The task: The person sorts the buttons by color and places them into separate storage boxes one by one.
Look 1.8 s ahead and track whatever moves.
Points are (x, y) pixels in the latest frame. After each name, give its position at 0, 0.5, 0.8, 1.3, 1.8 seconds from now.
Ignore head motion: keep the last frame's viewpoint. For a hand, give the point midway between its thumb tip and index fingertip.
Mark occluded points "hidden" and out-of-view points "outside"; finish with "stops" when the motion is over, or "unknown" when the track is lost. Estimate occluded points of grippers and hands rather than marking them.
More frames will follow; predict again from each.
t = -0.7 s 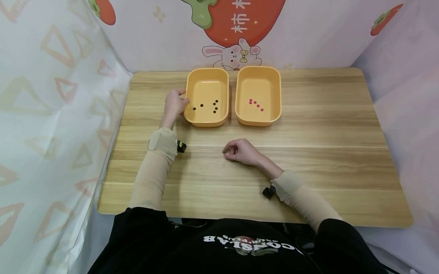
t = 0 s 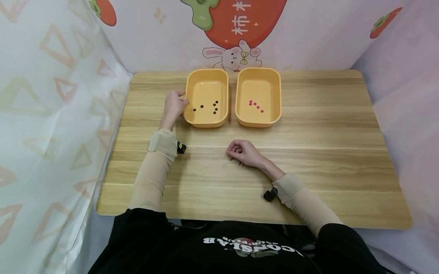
small pink button: (227, 153) (227, 153) (228, 148) (248, 131) (260, 112)
right hand: (228, 154) (227, 155) (228, 151) (248, 132) (260, 112)

